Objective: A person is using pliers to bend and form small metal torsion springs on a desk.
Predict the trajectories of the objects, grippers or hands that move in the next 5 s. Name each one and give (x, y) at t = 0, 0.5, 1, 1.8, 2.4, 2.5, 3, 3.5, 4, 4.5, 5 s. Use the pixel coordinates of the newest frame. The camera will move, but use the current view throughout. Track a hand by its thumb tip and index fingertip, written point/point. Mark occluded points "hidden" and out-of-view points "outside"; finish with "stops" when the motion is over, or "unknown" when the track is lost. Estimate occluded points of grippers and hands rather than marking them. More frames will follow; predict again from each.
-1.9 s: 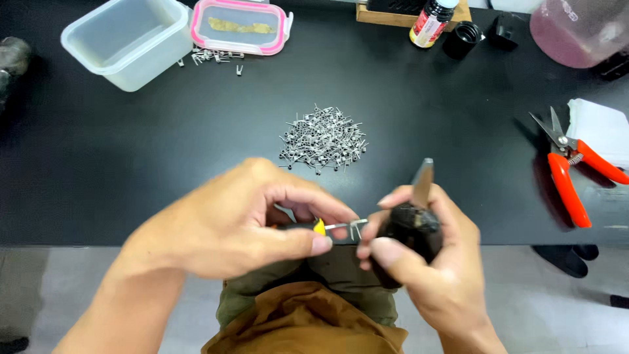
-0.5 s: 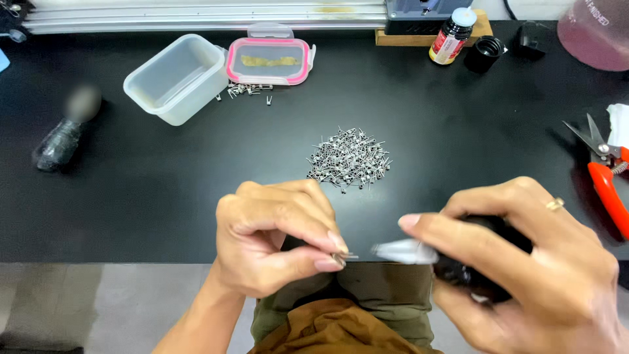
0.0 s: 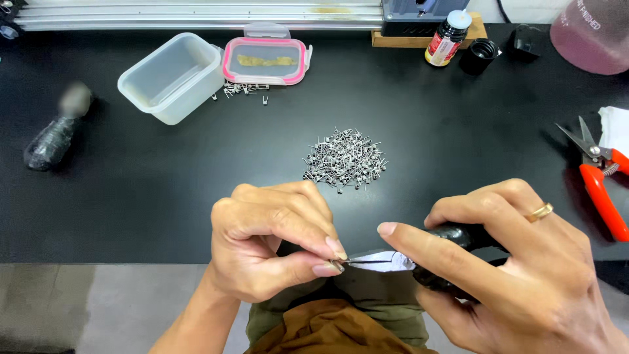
needle-nose pliers with black taped handles: (437, 260) (438, 276) (453, 267) (445, 269) (441, 270) (441, 270) (440, 268) (446, 263) (442, 231) (430, 234) (370, 286)
small black and yellow screwdriver: hidden hidden hidden hidden hidden hidden hidden hidden (348, 249) (349, 238) (330, 209)
small metal torsion spring: (339, 264) (342, 251) (342, 279) (355, 286) (354, 285) (353, 282) (350, 283) (347, 285) (384, 249) (381, 242) (358, 210)
left hand: (343, 264)/(332, 254) (343, 243)/(332, 244) (344, 280)/(332, 269) (358, 280)/(347, 274) (353, 273)/(345, 272) (354, 269)/(347, 270) (352, 272)/(344, 270) (347, 273)/(339, 274) (370, 267)/(384, 249) (353, 252)/(383, 245) (341, 221)/(359, 211)
right hand: (435, 238)/(392, 234) (440, 261)/(394, 235) (455, 244)/(404, 232) (450, 243)/(393, 247) (432, 251)/(392, 246) (424, 253)/(392, 245) (428, 247)/(392, 245) (438, 237)/(396, 240) (391, 238)/(410, 225) (399, 247)/(406, 217) (364, 279)/(340, 258)

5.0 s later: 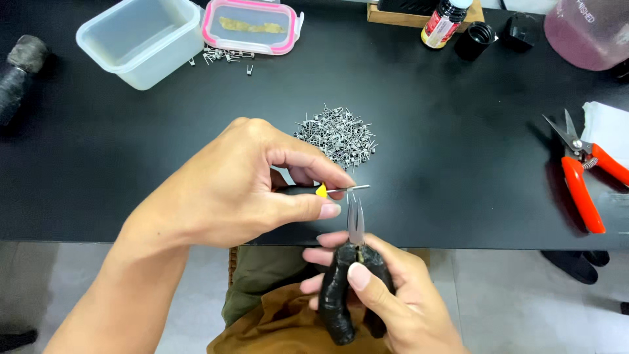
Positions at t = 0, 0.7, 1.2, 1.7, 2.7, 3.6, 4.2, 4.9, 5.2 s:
needle-nose pliers with black taped handles: (357, 271) (350, 264) (358, 275) (354, 273) (385, 262) (395, 233) (445, 256) (497, 231) (473, 180)
small black and yellow screwdriver: (320, 191) (323, 189) (316, 199) (316, 201) (320, 209) (330, 222) (236, 172) (220, 118) (219, 133)
small metal torsion spring: (350, 193) (354, 188) (345, 200) (345, 200) (346, 214) (362, 223) (269, 170) (244, 101) hidden
left hand: (332, 203)/(351, 194) (342, 200)/(350, 191) (332, 213)/(345, 204) (332, 213)/(341, 205) (336, 223)/(349, 215) (345, 241)/(361, 231) (247, 183)/(271, 166) (239, 146)/(235, 110) (249, 154)/(242, 129)
right hand: (353, 264)/(326, 243) (345, 255)/(319, 241) (355, 266)/(325, 250) (349, 263)/(325, 255) (388, 253)/(353, 219) (357, 230)/(373, 211) (432, 259)/(423, 233) (491, 232)/(475, 204) (462, 190)/(468, 157)

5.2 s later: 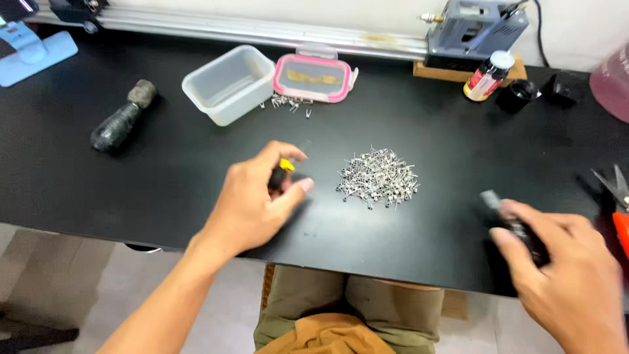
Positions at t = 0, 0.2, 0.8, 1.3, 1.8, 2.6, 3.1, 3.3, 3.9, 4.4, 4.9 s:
needle-nose pliers with black taped handles: (515, 228) (503, 219) (519, 226) (519, 226) (519, 226) (507, 225) (441, 245) (435, 245) (435, 254) (452, 261) (451, 262)
small black and yellow screwdriver: (284, 166) (316, 181) (336, 191) (339, 198) (374, 250) (369, 240) (374, 210) (373, 210) (367, 215) (368, 220) (369, 226)
small metal torsion spring: hidden hidden (369, 206) (377, 205) (412, 243) (394, 234) (399, 191) (397, 192) (390, 200) (394, 208) (393, 215)
left hand: (306, 185)/(302, 165) (325, 190)/(338, 178) (346, 201)/(357, 189) (348, 208)/(363, 198) (386, 267)/(398, 260) (378, 250)/(405, 228) (386, 221)/(406, 183) (384, 221)/(402, 183) (375, 225)/(391, 191) (376, 228)/(389, 199) (377, 237)/(389, 206)
right hand: (503, 237)/(510, 205) (486, 224)/(502, 191) (373, 217)/(374, 215) (381, 214)/(382, 219) (415, 246)/(419, 246) (515, 259)/(511, 198) (434, 243)/(437, 205) (432, 243)/(432, 208) (425, 251)/(428, 220) (442, 260)/(437, 228) (441, 272)/(434, 234)

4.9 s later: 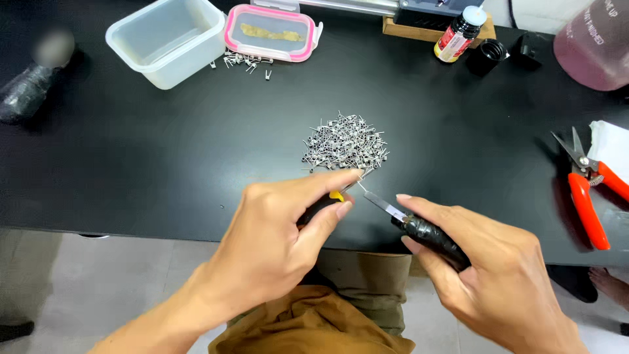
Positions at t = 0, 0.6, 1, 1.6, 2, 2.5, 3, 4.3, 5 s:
needle-nose pliers with black taped handles: (421, 230) (421, 231) (420, 229) (421, 236) (421, 242) (416, 261) (464, 261) (437, 281) (464, 265)
small black and yellow screwdriver: (335, 197) (329, 200) (288, 250) (293, 207) (292, 209) (300, 217) hidden hidden hidden
small metal torsion spring: (361, 184) (357, 191) (351, 194) (352, 196) (352, 199) (352, 198) (343, 234) (351, 271) (346, 275)
left hand: (344, 208)/(356, 174) (347, 213)/(361, 195) (341, 204)/(346, 208) (340, 198)/(343, 211) (338, 200)/(346, 212) (337, 198)/(346, 201) (339, 243)/(339, 231) (350, 255)/(345, 256) (344, 261)/(340, 256)
right hand: (410, 240)/(403, 202) (415, 238)/(403, 202) (426, 238)/(402, 200) (420, 247)/(405, 206) (414, 255)/(404, 213) (408, 280)/(396, 229) (438, 245)/(433, 218) (427, 254)/(388, 241) (441, 251)/(417, 224)

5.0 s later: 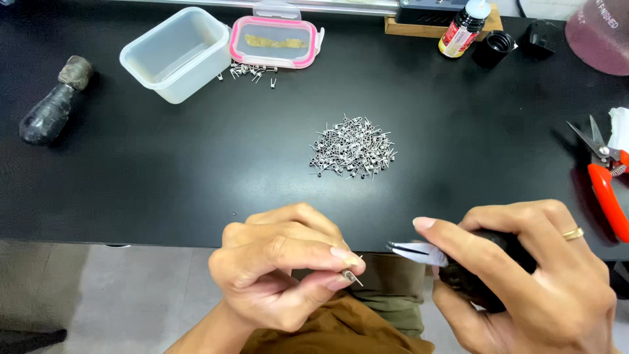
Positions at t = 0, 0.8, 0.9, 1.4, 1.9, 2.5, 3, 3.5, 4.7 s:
needle-nose pliers with black taped handles: (470, 264) (444, 281) (444, 282) (443, 287) (450, 283) (449, 280) (447, 285) (452, 285) (440, 228)
small metal torsion spring: (351, 276) (354, 282) (353, 285) (354, 295) (362, 288) (363, 281) (363, 286) (362, 287) (390, 226)
left hand: (349, 263)/(344, 258) (347, 263)/(343, 270) (348, 265)/(341, 272) (355, 295)/(346, 281) (364, 281)/(355, 278) (365, 274)/(359, 272) (364, 279)/(357, 278) (363, 279)/(353, 278) (369, 239)/(399, 234)
right hand: (449, 250)/(423, 224) (449, 268)/(398, 248) (460, 268)/(397, 249) (434, 284)/(389, 267) (454, 265)/(403, 253) (463, 268)/(403, 249) (456, 267)/(402, 255) (460, 264)/(403, 255) (400, 235)/(414, 208)

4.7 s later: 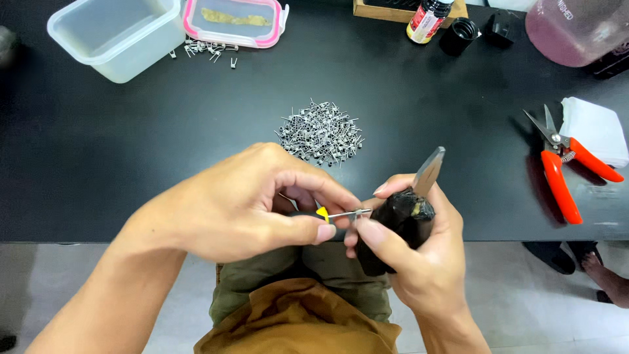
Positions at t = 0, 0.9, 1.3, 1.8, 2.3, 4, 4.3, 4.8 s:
needle-nose pliers with black taped handles: (406, 216) (340, 265) (343, 274) (340, 269) (384, 248) (487, 189) stops
small black and yellow screwdriver: (322, 213) (299, 189) (296, 187) (302, 192) (307, 198) (291, 172) (311, 170) (314, 169)
red-handled snips: (563, 155) (563, 155) (563, 155) (563, 155) (563, 155) hidden (435, 212) (342, 214)
small metal torsion spring: (357, 215) (332, 190) (329, 188) (335, 192) (341, 200) (321, 159) (330, 146) (334, 140)
left hand: (334, 230)/(365, 223) (315, 203)/(333, 193) (316, 203)/(331, 190) (320, 207)/(337, 192) (325, 217)/(345, 201) (307, 184)/(319, 164) (326, 181)/(329, 146) (331, 177)/(324, 138)
right hand: (368, 224)/(382, 196) (335, 254)/(307, 243) (338, 270)/(312, 256) (335, 262)/(308, 252) (388, 240)/(360, 226) unknown

